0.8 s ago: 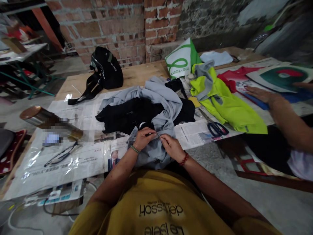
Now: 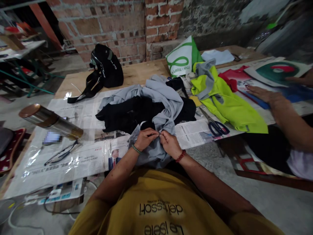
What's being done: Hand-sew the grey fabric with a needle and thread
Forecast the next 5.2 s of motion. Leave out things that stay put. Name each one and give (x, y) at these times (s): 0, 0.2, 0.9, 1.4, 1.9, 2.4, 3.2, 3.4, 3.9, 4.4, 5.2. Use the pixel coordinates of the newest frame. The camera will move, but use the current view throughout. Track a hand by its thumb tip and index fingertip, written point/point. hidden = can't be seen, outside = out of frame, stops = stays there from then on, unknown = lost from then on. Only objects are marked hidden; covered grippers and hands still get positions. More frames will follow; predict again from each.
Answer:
grey fabric garment: (165, 118) (166, 118) (167, 113) (167, 114) (163, 129) (165, 121) (164, 121) (164, 121) (162, 133) stops
sewing needle with thread: (159, 134) (159, 133) (158, 128) (156, 127) (163, 117) (179, 88) (190, 56) (189, 51) (152, 122) (151, 127) (154, 125)
left hand: (158, 135)/(159, 135) (157, 133)/(158, 133) (156, 133)/(158, 132) (155, 132)/(156, 131) (154, 131)/(152, 131) stops
right hand: (160, 135)/(160, 139) (161, 135)/(160, 134) (160, 124)/(161, 129) (155, 127)/(156, 127) (161, 113)/(164, 116) (177, 83)/(178, 87) (188, 55)/(188, 55) (185, 53)/(185, 52) (155, 122)/(152, 125) (154, 126)/(151, 130) (153, 123)/(154, 119)

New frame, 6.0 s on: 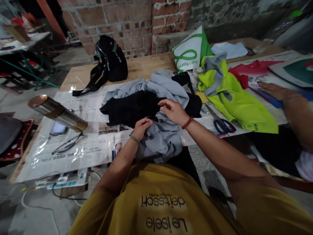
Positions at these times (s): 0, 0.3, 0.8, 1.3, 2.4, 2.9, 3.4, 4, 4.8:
grey fabric garment: (166, 125) (174, 108) (173, 110) (172, 110) (168, 117) (168, 117) (174, 112) (163, 120) (169, 117)
sewing needle with thread: (154, 121) (155, 122) (153, 122) (153, 121) (195, 63) (217, 44) (158, 117) (167, 113) (155, 132)
left hand: (153, 122)/(151, 123) (153, 122)/(152, 123) (154, 123)/(152, 123) (154, 123)/(152, 124) (153, 123)/(152, 124) (153, 123)/(151, 124) (156, 125)/(154, 125) (151, 128)/(150, 128) (150, 128)/(150, 127)
right hand: (160, 109)/(158, 107) (160, 124)/(156, 123) (154, 125)/(153, 125) (155, 122)/(152, 124) (192, 60)/(195, 63) (212, 41)/(218, 42) (161, 117)/(158, 117) (169, 113)/(166, 113) (157, 132)/(154, 134)

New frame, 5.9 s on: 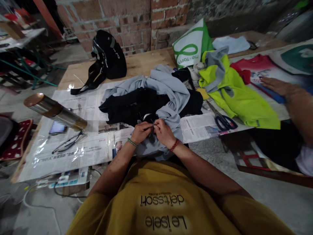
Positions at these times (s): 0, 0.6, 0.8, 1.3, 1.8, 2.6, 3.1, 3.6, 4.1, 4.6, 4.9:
grey fabric garment: (170, 113) (170, 108) (170, 108) (173, 107) (164, 129) (169, 115) (168, 115) (167, 128) (166, 131) (166, 130) (166, 128)
sewing needle with thread: (154, 126) (153, 123) (151, 122) (154, 120) (160, 108) (197, 68) (211, 58) (152, 113) (148, 121) (147, 122) (149, 120)
left hand: (152, 128)/(156, 127) (151, 126)/(153, 124) (150, 126)/(153, 124) (150, 124)/(151, 126) (151, 125)/(150, 126) (150, 125)/(149, 126) stops
right hand: (155, 127)/(153, 125) (154, 119)/(154, 122) (153, 120)/(151, 122) (154, 113)/(155, 115) (159, 101)/(161, 104) (193, 67)/(193, 70) (205, 59)/(209, 60) (157, 113)/(152, 115) (152, 121)/(148, 125) (151, 120)/(147, 123) (148, 118)/(148, 113)

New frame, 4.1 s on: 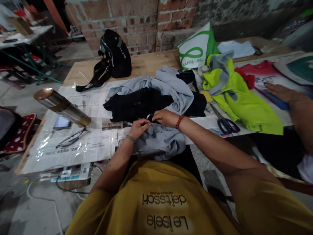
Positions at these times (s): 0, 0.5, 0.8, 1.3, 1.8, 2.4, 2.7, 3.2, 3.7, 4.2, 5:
grey fabric garment: (169, 131) (169, 130) (169, 128) (174, 111) (165, 128) (173, 114) (173, 114) (173, 114) (169, 117) (173, 116) (167, 119)
sewing needle with thread: (152, 121) (151, 121) (153, 119) (151, 119) (157, 102) (153, 125) (151, 124) (153, 123) (182, 103) (234, 97) (171, 117)
right hand: (156, 120)/(152, 124) (154, 119)/(151, 122) (152, 117)/(152, 113) (150, 116)/(152, 119) (160, 105)/(156, 106) (155, 128)/(153, 125) (153, 125)/(151, 126) (155, 122)/(152, 123) (183, 99)/(183, 101) (233, 95)/(235, 97) (171, 117)/(170, 119)

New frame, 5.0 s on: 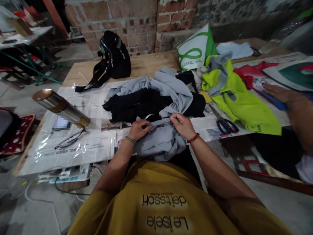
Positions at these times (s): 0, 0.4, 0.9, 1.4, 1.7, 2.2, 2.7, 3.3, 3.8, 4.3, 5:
grey fabric garment: (167, 119) (166, 119) (171, 115) (171, 117) (171, 117) (172, 116) (171, 116) (174, 108) (173, 110) stops
sewing needle with thread: (171, 118) (170, 117) (164, 124) (155, 128) (154, 128) (153, 127) (153, 125) (153, 116) (152, 122) stops
right hand: (171, 118)/(169, 120) (171, 117)/(170, 119) (165, 125)/(161, 124) (156, 130)/(154, 131) (156, 130)/(154, 131) (155, 128)/(153, 131) (155, 127)/(153, 126) (157, 116)/(153, 117) (154, 122)/(152, 123) (155, 120)/(152, 119) (152, 120)/(151, 121)

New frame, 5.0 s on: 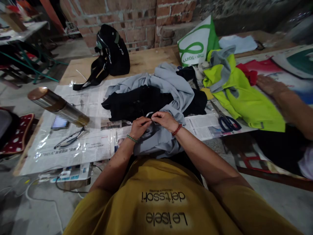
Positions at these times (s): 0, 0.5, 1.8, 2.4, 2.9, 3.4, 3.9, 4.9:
grey fabric garment: (173, 109) (166, 128) (174, 115) (177, 106) stops
sewing needle with thread: (152, 119) (157, 113) (203, 68) (150, 114) (149, 117) stops
right hand: (152, 118)/(151, 119) (157, 109)/(159, 110) (202, 67)/(201, 67) (154, 111)/(150, 114) (152, 116)/(149, 119) (152, 117)/(148, 120) (152, 118)/(148, 121) (149, 116)/(151, 117)

